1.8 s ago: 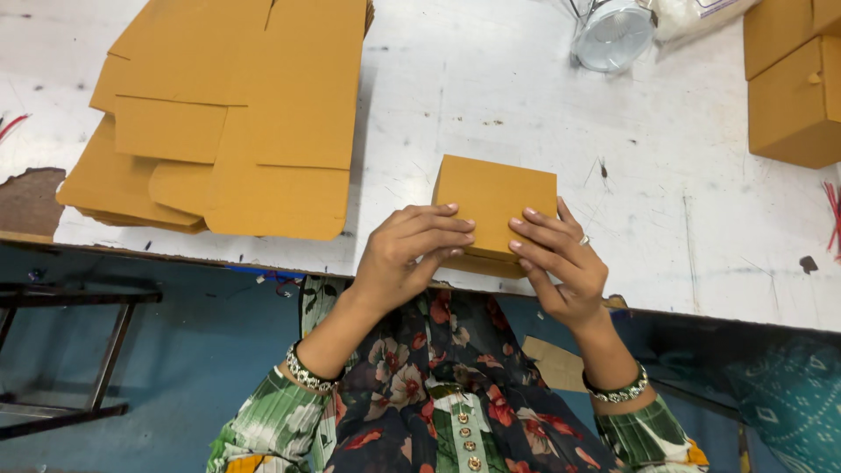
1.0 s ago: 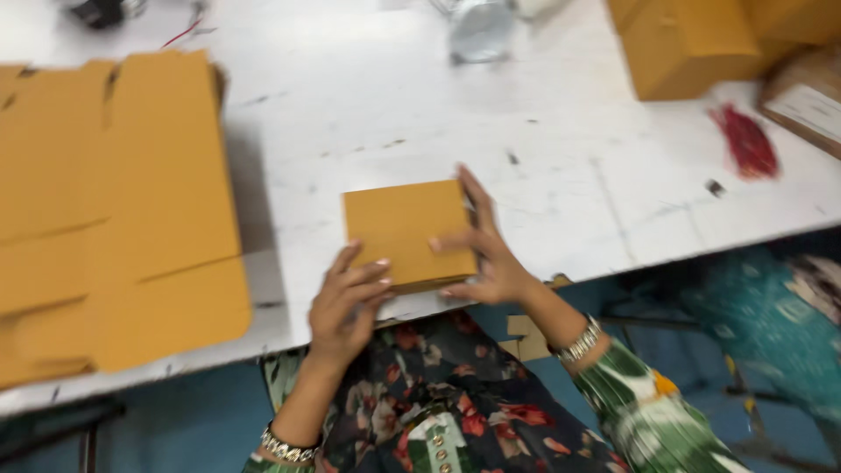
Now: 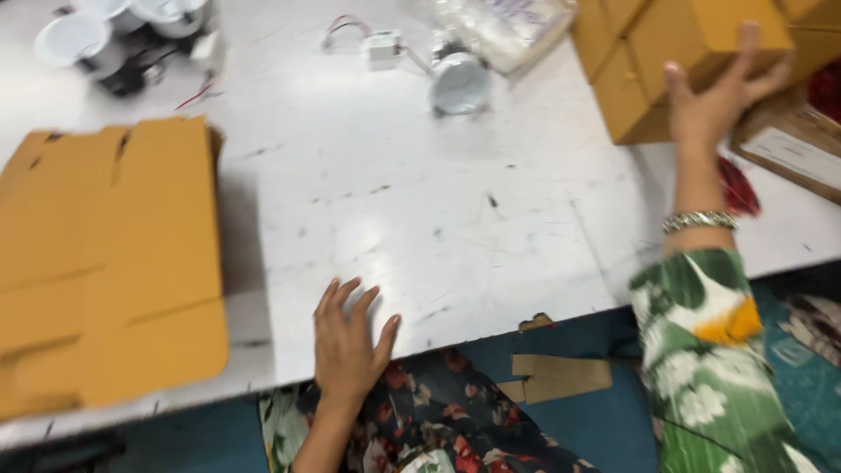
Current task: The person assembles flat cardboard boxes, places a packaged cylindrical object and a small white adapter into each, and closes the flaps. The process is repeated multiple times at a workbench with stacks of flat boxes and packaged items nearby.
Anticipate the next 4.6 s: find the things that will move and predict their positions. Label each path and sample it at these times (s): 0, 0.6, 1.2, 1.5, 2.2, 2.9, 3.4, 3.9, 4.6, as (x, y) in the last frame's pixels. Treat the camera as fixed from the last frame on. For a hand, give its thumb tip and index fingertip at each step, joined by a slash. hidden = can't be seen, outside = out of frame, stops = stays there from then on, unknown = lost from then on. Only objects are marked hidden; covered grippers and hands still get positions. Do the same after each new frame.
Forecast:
closed brown cardboard box: (710, 42) (693, 64) (659, 111) (659, 111) (659, 111) (659, 111) (659, 111) (659, 111) hidden
folding brown cardboard box: (105, 263) (105, 263) (139, 243) (153, 272) (472, 257) (475, 277) (402, 340) (379, 432) (389, 416)
left hand: (396, 318)/(373, 291) (219, 347)/(135, 339) (251, 285)/(162, 244) (284, 341)/(214, 290) (379, 368)/(351, 330) (393, 347)/(387, 334) (404, 407)/(389, 394) (381, 435)/(380, 414) outside/(389, 401)
right hand: (669, 84)/(757, 29) (505, 293)/(513, 274) (514, 284)/(513, 280) (490, 286)/(493, 283) (537, 261)/(540, 230) (450, 301)/(477, 175) (458, 359)/(462, 220) (441, 366)/(390, 335) (443, 361)/(417, 329)

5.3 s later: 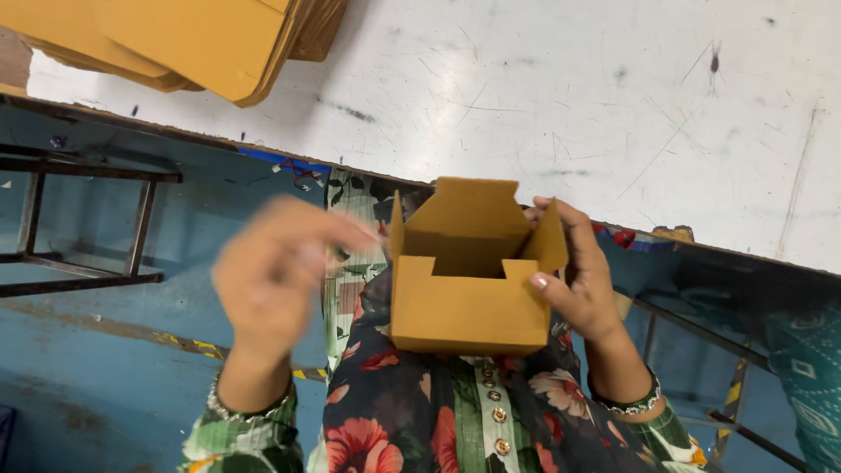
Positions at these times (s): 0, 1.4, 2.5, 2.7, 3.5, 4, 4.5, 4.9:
folding brown cardboard box: (473, 276) (465, 308) (464, 322) (465, 323) (432, 265) (594, 84) (521, 83) (510, 51)
left hand: (370, 268)/(377, 219) (451, 220)/(436, 233) (443, 320)/(450, 253) (447, 312)/(450, 253) (402, 330)/(394, 227) (523, 292)/(531, 248) (471, 195)/(405, 9) (467, 171)/(402, 29)
right hand: (537, 277)/(542, 202) (488, 297)/(501, 231) (474, 309)/(474, 250) (476, 309)/(476, 251) (512, 316)/(501, 241) (692, 282)/(718, 170) (583, 153)/(587, 111) outside

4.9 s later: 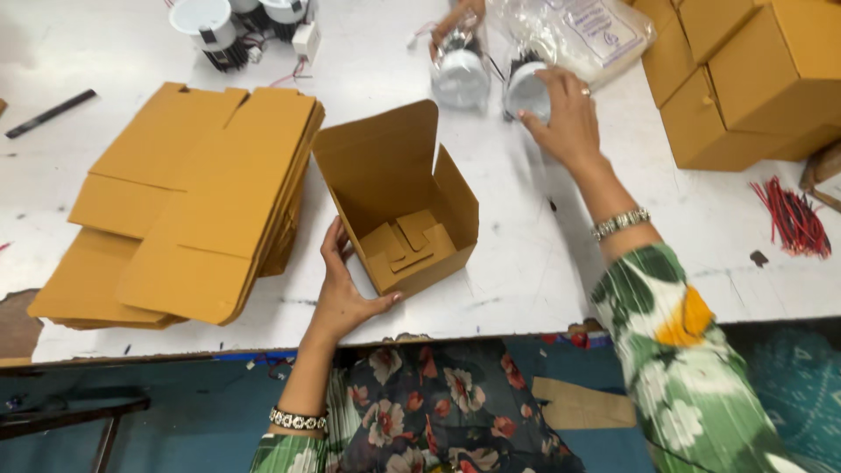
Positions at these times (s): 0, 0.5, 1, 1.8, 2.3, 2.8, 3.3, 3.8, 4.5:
plastic-wrapped cylindrical downlight: (531, 89) (529, 142) (518, 194) (526, 162) (360, 253) (382, 256) (373, 270) stops
small white wired adapter: hidden hidden hidden hidden hidden (516, 183) (529, 176) (538, 172) (529, 152)
right hand: (518, 119)/(536, 75) (527, 150)/(543, 130) (522, 239)/(515, 136) (529, 213)/(560, 122) (435, 261)/(434, 202) (433, 274)/(429, 211) (454, 225)/(445, 189) (526, 186)/(555, 168) (504, 189)/(553, 115)

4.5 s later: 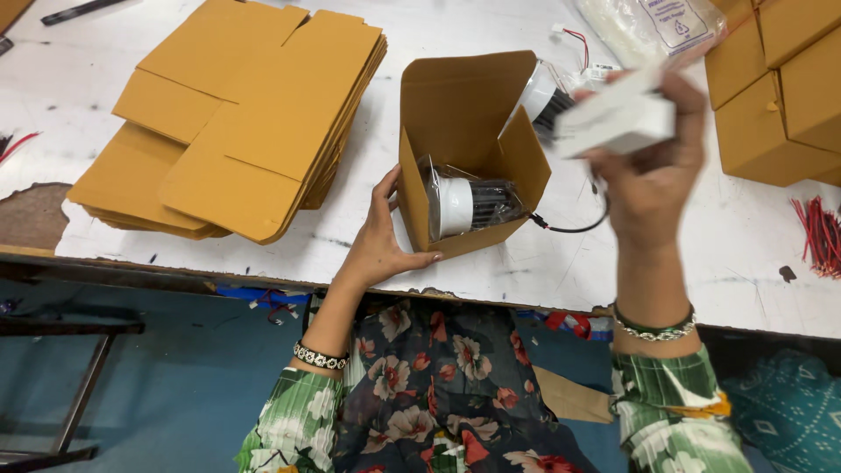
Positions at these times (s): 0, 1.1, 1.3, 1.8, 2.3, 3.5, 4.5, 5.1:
small white wired adapter: (615, 121) (459, 172) (457, 169) (425, 171) (414, 183) hidden hidden hidden
right hand: (585, 154)/(657, 82) (468, 187)/(461, 159) (460, 190)/(465, 159) (434, 208)/(439, 186) (426, 221)/(413, 192) (445, 236)/(446, 215) (457, 258)/(467, 227) (433, 265)/(444, 173)

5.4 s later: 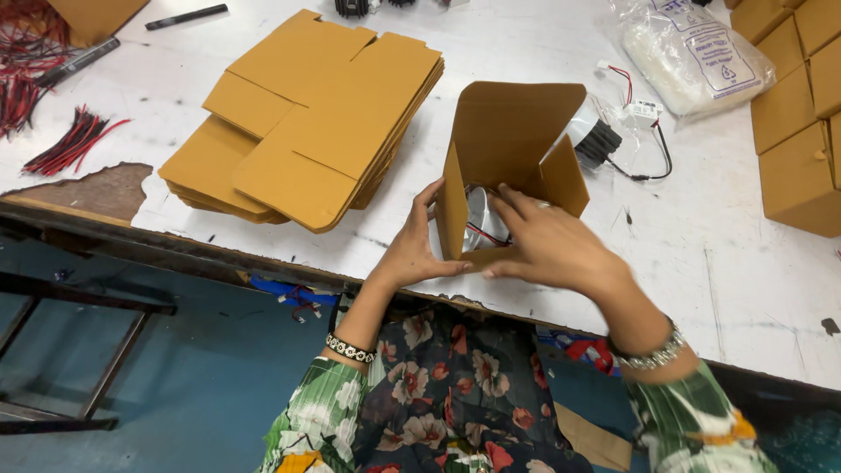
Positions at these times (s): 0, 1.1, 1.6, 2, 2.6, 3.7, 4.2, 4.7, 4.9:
folding brown cardboard box: (510, 184) (503, 210) (505, 203) (516, 199) (515, 200) (506, 224) (504, 235) (507, 254) (507, 258)
left hand: (470, 267)/(437, 177) (495, 209)/(469, 166) (448, 183)/(431, 154) (469, 223)/(450, 177) (468, 226)/(463, 182) (515, 286)/(501, 236) (510, 296)/(508, 242) (459, 299)/(438, 244) (480, 304)/(483, 238)
right hand: (487, 272)/(493, 190) (520, 211)/(526, 169) (495, 280)/(492, 258) (489, 259)/(491, 233) (473, 232)/(478, 223) (513, 218)/(529, 169) (527, 218)/(542, 188) (533, 296)/(539, 252) (523, 318)/(529, 253)

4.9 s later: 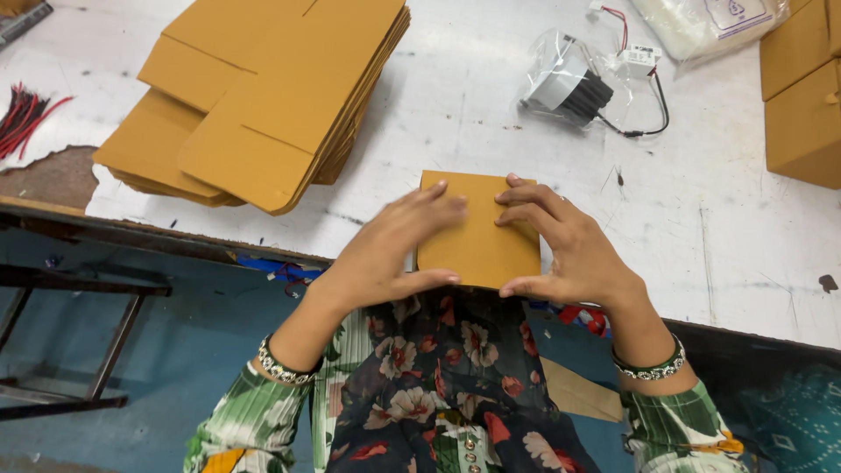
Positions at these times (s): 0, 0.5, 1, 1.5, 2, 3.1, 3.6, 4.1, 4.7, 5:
folding brown cardboard box: (478, 231) (475, 223) (473, 222) (473, 214) (480, 216) (633, 156) hidden hidden hidden hidden
left hand: (450, 282)/(452, 211) (458, 276)/(459, 225) (457, 262)/(456, 230) (455, 274)/(459, 242) (462, 275)/(462, 255) (522, 203)/(504, 156) (522, 209)/(519, 191) (525, 213)/(522, 194) (520, 214)/(518, 201) (504, 210)/(504, 196)
right hand: (498, 295)/(503, 224) (492, 271)/(496, 217) (494, 262)/(500, 230) (497, 260)/(498, 237) (491, 271)/(498, 250) (635, 204)/(697, 149) unknown

